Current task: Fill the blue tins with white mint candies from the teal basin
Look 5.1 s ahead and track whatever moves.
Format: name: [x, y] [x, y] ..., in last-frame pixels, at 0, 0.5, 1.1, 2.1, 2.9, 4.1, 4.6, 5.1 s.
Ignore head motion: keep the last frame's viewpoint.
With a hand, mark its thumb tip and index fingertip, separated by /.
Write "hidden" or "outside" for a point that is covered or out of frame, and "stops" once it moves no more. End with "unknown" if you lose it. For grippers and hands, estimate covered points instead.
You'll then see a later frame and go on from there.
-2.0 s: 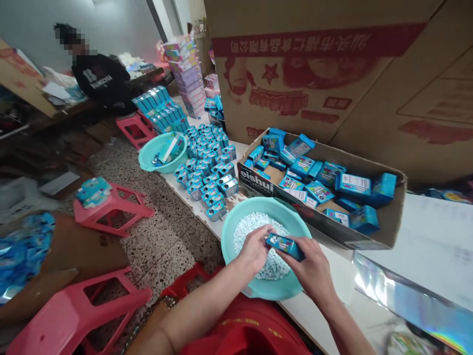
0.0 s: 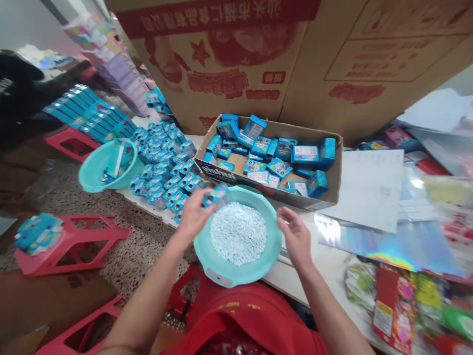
blue candy tin: [215, 195] [210, 186] stops
blue candy tin: [305, 154] [305, 154] [305, 154] [305, 154] [296, 156] [241, 234] [252, 230] [241, 235]
left hand: [217, 203]/[213, 193] [209, 190]/[209, 182] [268, 235]/[265, 225] [228, 224]/[228, 230] [222, 225]/[223, 228] [232, 221]/[234, 226] [221, 221]/[222, 226] [219, 211]/[222, 218]
right hand: [277, 221]/[281, 210] [296, 245]/[298, 241] [279, 232]/[285, 225] [311, 185]/[312, 181] [296, 157]/[294, 155] [249, 235]/[243, 221] [249, 236]/[252, 224] [239, 241]/[239, 229]

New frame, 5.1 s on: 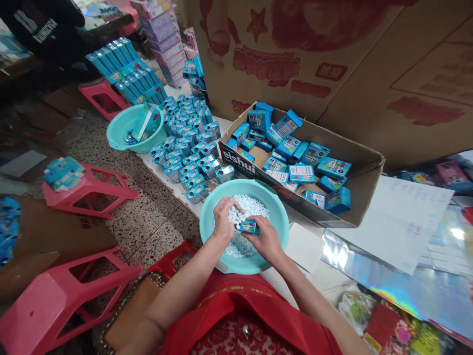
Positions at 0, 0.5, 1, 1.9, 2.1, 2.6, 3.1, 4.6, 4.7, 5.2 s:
blue candy tin: [248, 227] [249, 224] [245, 225] [268, 226] [284, 216] [283, 214] [283, 215] [247, 230] [246, 225] [251, 227]
left hand: [234, 198]/[235, 205] [236, 196]/[236, 203] [236, 196]/[235, 204] [231, 198]/[231, 204] [252, 206]/[254, 205] [240, 247]/[244, 244] [256, 257]/[245, 241] [233, 196]/[227, 201] [234, 195]/[229, 197] [235, 194]/[238, 202]
right hand: [243, 231]/[246, 220] [243, 230]/[247, 219] [241, 229]/[244, 220] [263, 228]/[271, 219] [282, 219]/[295, 215] [280, 216]/[293, 213] [280, 215]/[294, 214] [240, 230]/[246, 221] stops

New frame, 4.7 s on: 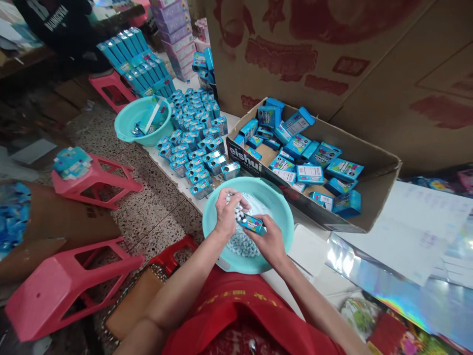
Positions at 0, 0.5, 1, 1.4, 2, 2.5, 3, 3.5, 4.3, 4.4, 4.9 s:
blue candy tin: [251, 224] [256, 226] [255, 226] [253, 223] [271, 223] [277, 224] [256, 229] [251, 228] [325, 252] stops
left hand: [241, 193]/[235, 194] [242, 191]/[244, 199] [245, 190]/[246, 196] [246, 193]/[247, 199] [240, 201]/[241, 204] [243, 252]/[240, 252] [241, 201]/[237, 207] [237, 192]/[235, 208] [235, 228]/[235, 224] stops
right hand: [245, 228]/[251, 220] [248, 227]/[254, 219] [247, 227]/[253, 220] [249, 227]/[255, 219] [268, 228]/[275, 218] [272, 227]/[281, 220] [251, 232]/[257, 225] [247, 232]/[252, 224] [323, 259]/[340, 253] [338, 266]/[348, 260] [334, 275]/[344, 273]

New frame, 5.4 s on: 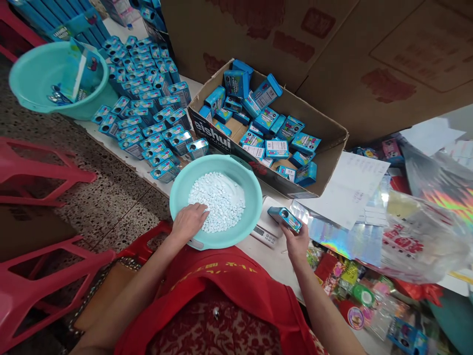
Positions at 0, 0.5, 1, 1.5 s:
blue candy tin: [285, 219] [244, 202] [174, 156] [176, 162]
left hand: [207, 213]/[206, 210] [238, 211]/[250, 191] [172, 149]/[163, 137] [183, 155]/[180, 149]
right hand: [282, 224]/[293, 218] [238, 207]/[244, 197] [272, 141]/[277, 138] [247, 160]/[254, 152]

